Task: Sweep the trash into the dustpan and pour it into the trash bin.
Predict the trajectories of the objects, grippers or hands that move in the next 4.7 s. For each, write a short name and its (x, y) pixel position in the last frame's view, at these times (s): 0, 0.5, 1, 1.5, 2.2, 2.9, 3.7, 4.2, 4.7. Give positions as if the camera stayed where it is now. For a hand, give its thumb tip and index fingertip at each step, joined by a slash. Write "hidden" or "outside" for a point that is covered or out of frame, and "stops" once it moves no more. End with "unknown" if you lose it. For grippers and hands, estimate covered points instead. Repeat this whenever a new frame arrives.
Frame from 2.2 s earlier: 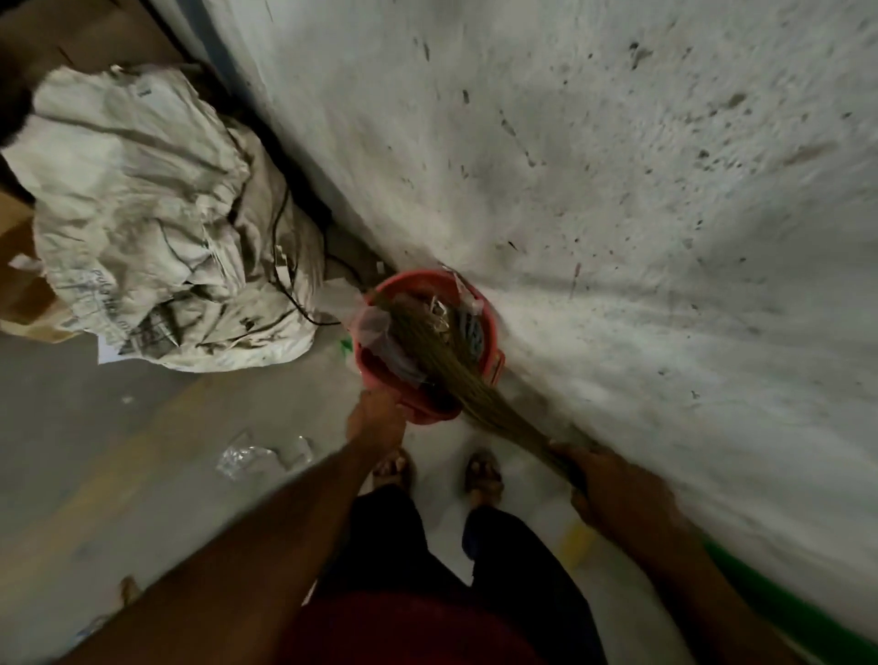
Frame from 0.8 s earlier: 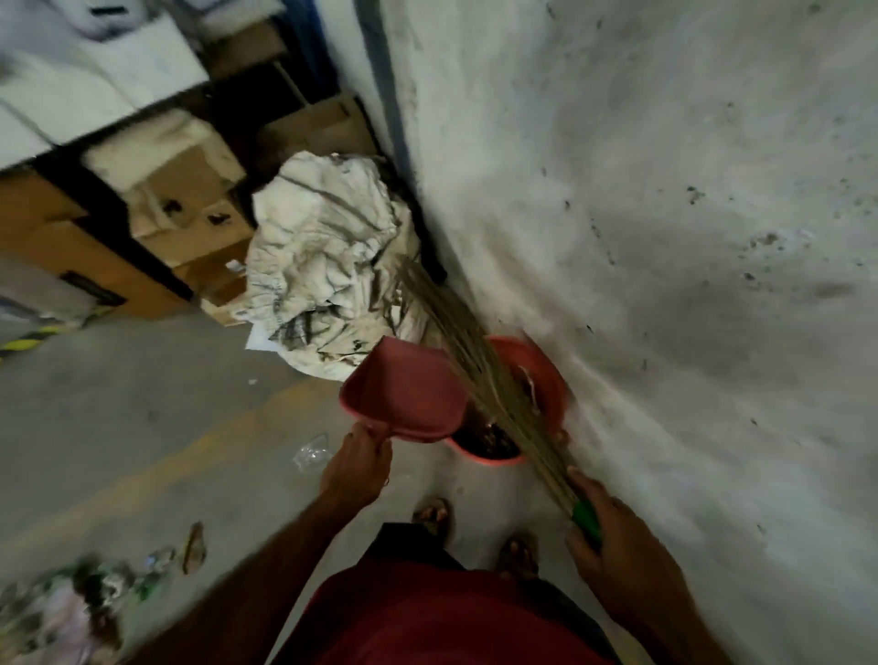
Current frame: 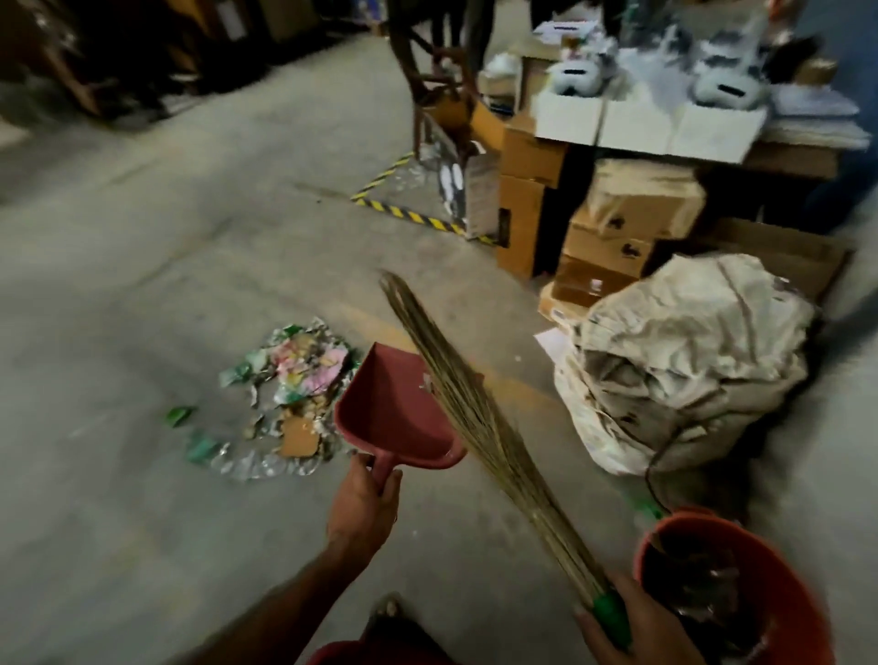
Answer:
red plastic dustpan: (398, 409) (197, 435) (144, 425) (217, 409) (246, 433) (233, 468) (259, 451) (253, 444) (238, 425)
grass broom with green handle: (528, 487) (354, 420) (311, 381) (351, 391) (331, 385) (311, 424) (337, 384) (316, 370) (303, 345)
square brown cardboard piece: (299, 436) (299, 436) (299, 436) (299, 436) (258, 388) (260, 391) (260, 391) (237, 371) (235, 363)
left hand: (397, 469)/(380, 467) (198, 488)/(184, 502) (156, 464)/(152, 477) (227, 435)/(216, 444) (252, 456)/(246, 465) (238, 492)/(229, 500) (258, 474)/(250, 480) (253, 467)/(245, 473) (231, 444)/(227, 450)
right hand: outside/(615, 584) (383, 490)/(404, 459) (345, 396)/(352, 388) (369, 382)/(374, 388) (347, 384)/(361, 385) (323, 423)/(333, 429) (351, 382)/(362, 381) (337, 368)/(344, 369) (324, 351)/(323, 344)

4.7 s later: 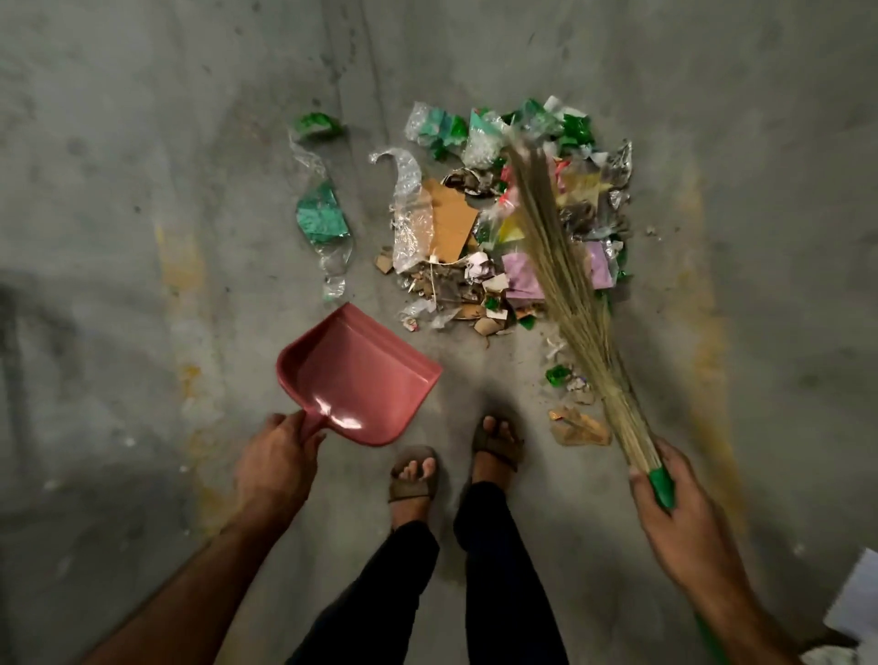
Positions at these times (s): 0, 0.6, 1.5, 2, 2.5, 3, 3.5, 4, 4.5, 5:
red plastic dustpan: (359, 377) (401, 292) (416, 333) (431, 329) (402, 417) (332, 504) hidden hidden hidden hidden
grass broom with green handle: (601, 363) (543, 305) (526, 418) (605, 496) outside hidden hidden hidden hidden hidden
pile of mixed wrappers and scraps: (501, 213) (524, 211) (534, 179) stops
pink and yellow plastic packet: (556, 263) (574, 256) (538, 341) (615, 327) (721, 340) outside hidden hidden hidden hidden
square brown cardboard piece: (446, 219) (458, 222) (441, 246) (435, 179) (431, 221) (429, 253) (427, 278) stops
left hand: (321, 434)/(309, 430) (370, 319)/(366, 311) (389, 379)/(372, 368) (405, 412)/(378, 399) (353, 558)/(316, 522) outside/(174, 634) outside unknown
right hand: (630, 472)/(642, 435) (585, 358)/(587, 322) (564, 499)/(573, 442) outside/(710, 594) unknown

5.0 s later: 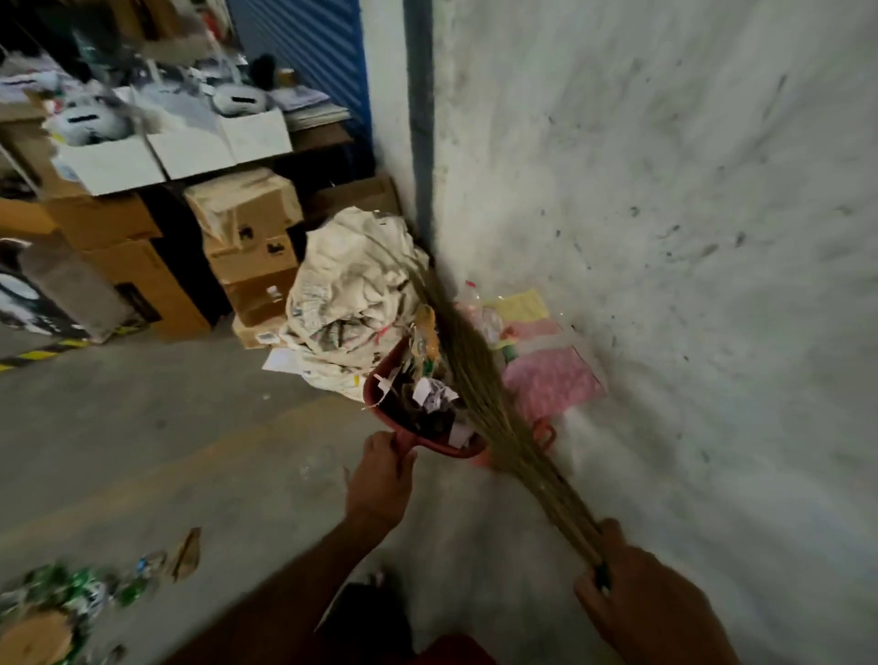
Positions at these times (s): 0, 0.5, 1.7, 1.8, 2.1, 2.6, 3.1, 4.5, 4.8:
red plastic dustpan: (423, 400) (524, 373) (481, 353) (478, 346) (476, 345) (434, 339) (209, 461) outside outside
grass broom with green handle: (524, 459) (599, 424) (561, 402) (567, 399) (587, 393) (526, 354) (341, 392) (61, 544) (140, 554)
pink and yellow plastic packet: (546, 363) (640, 368) (531, 405) (525, 407) (525, 407) (525, 407) (525, 407) hidden hidden
left hand: (412, 450)/(399, 449) (515, 408)/(504, 402) (479, 380)/(477, 381) (478, 374)/(475, 373) (467, 367)/(467, 367) (439, 382)/(425, 385) (242, 511)/(228, 536) outside outside
right hand: (571, 548)/(589, 492) (626, 505)/(661, 468) (583, 440)/(589, 419) (589, 441)/(598, 419) (606, 440)/(617, 416) (567, 401)/(567, 380) (418, 424)/(411, 406) (95, 542)/(109, 528) (159, 552)/(162, 557)

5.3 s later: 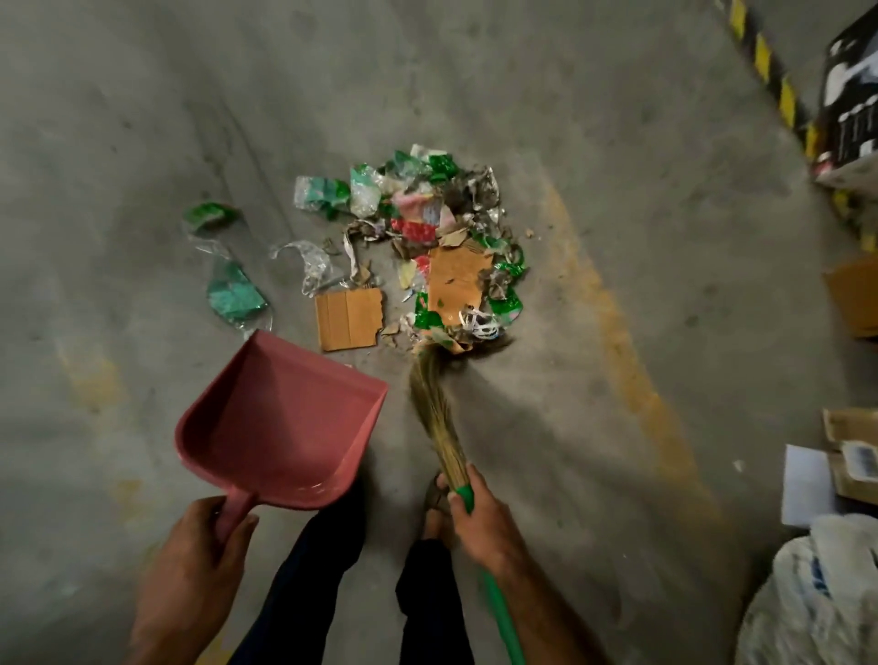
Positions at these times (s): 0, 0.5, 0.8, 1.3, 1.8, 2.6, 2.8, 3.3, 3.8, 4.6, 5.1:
red plastic dustpan: (283, 422) (148, 423) (118, 464) (180, 458) (216, 439) (112, 469) (133, 463) (178, 368) (279, 328) (373, 248) (378, 245)
grass broom with green handle: (447, 446) (423, 462) (317, 469) (434, 364) (501, 415) (249, 384) (289, 329) (417, 348) (495, 312) (522, 190) (474, 248)
pile of mixed wrappers and scraps: (425, 247) (425, 247) (425, 247) (425, 247) (425, 247) (425, 247) (425, 247) (425, 247) (425, 247) (425, 247) (442, 258)
square brown cardboard piece: (348, 318) (348, 318) (348, 318) (383, 267) (393, 269) stops
teal and clear plastic wrapper: (235, 293) (235, 293) (235, 293) (235, 293) (235, 293) (235, 293) (282, 241) (441, 271) (441, 271) (441, 271) hidden
left hand: (253, 518)/(234, 513) (134, 530)/(116, 533) (106, 565)/(85, 574) (162, 555)/(149, 559) (196, 539)/(181, 543) (101, 585)/(76, 577) (121, 574)/(98, 569) (143, 461)/(126, 453) (242, 402)/(229, 399) (352, 267)/(347, 266) (351, 274)/(339, 267)
right hand: (451, 492)/(471, 461) (478, 610)/(461, 534) (366, 528)/(363, 473) (471, 418)/(479, 382) (556, 475)/(558, 431) (296, 424)/(305, 391) (311, 371)/(328, 361) (464, 434)/(469, 410) (515, 412)/(540, 377) (556, 249)/(556, 209) (531, 303)/(517, 261)

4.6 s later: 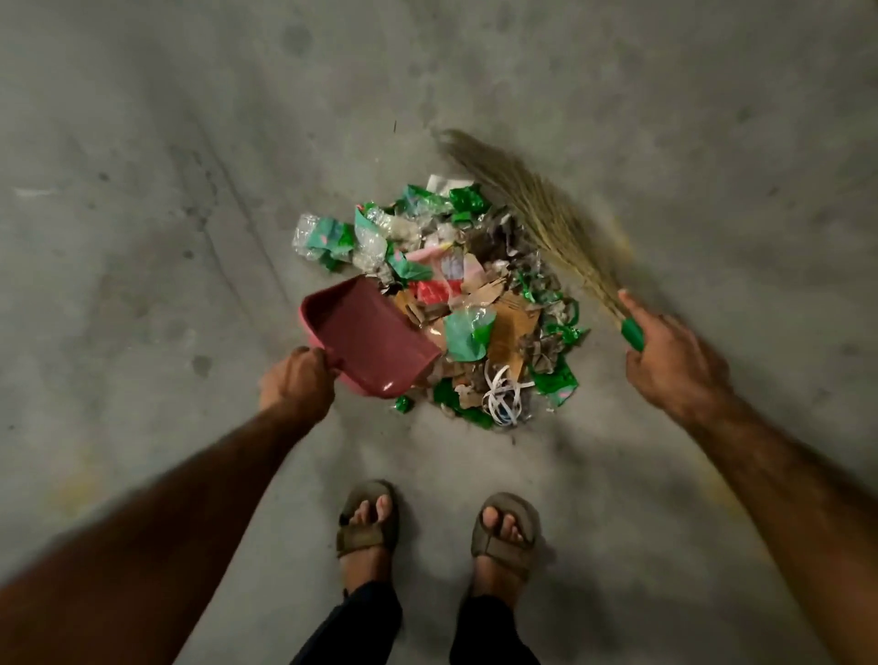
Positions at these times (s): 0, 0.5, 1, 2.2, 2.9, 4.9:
red plastic dustpan: (368, 337) (379, 323) (361, 393) hidden hidden hidden
grass broom with green handle: (576, 258) (505, 338) (471, 461) hidden hidden hidden
pile of mixed wrappers and scraps: (460, 299) (467, 318) (466, 359) (466, 359) (466, 359) hidden
left hand: (338, 368)/(333, 363) (343, 366)/(329, 355) (333, 447)/(321, 435) unknown
right hand: (630, 348)/(629, 287) (591, 424)/(570, 366) (590, 609)/(568, 517) unknown

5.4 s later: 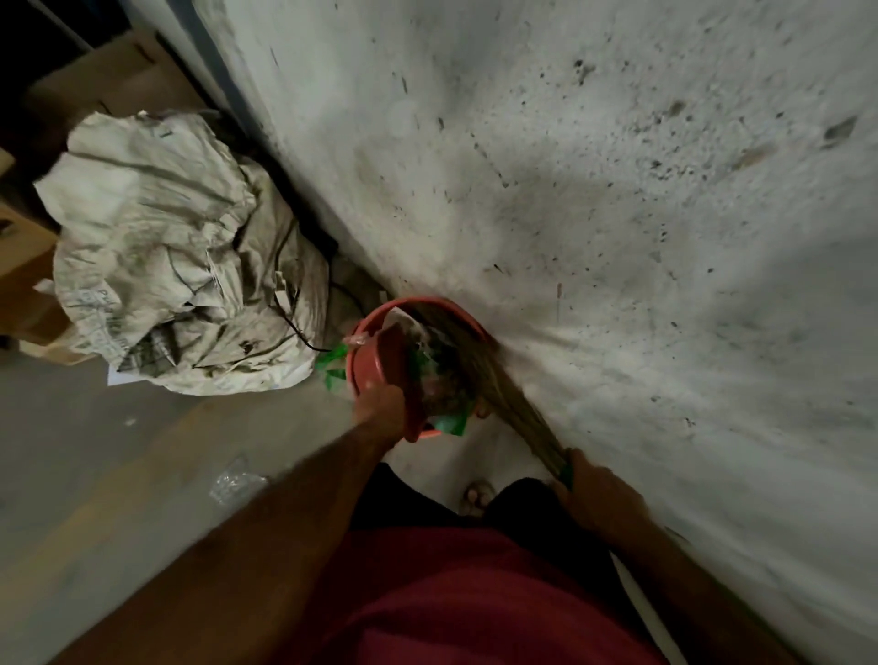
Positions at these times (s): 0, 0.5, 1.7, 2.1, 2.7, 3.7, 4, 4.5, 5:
red plastic dustpan: (387, 370) (370, 385) (249, 413) (246, 416) (246, 419) (248, 417) (250, 419) (299, 422) (350, 462)
grass broom with green handle: (519, 411) (554, 437) (478, 440) (399, 399) (433, 413) (400, 421) (414, 400) (486, 416) (518, 456)
left hand: (412, 428)/(395, 419) (363, 433)/(364, 414) (215, 459)/(224, 449) (211, 458)/(212, 451) (201, 468)/(197, 461) (205, 456)/(215, 452) (203, 469)/(209, 453) (262, 464)/(258, 452) (332, 535)/(331, 513)
right hand: (547, 476)/(566, 454) (622, 505)/(612, 459) (538, 514)/(512, 461) (433, 436)/(429, 421) (432, 453)/(441, 453) (414, 449)/(421, 440) (419, 429)/(436, 429) (546, 463)/(537, 447) (602, 558)/(598, 515)

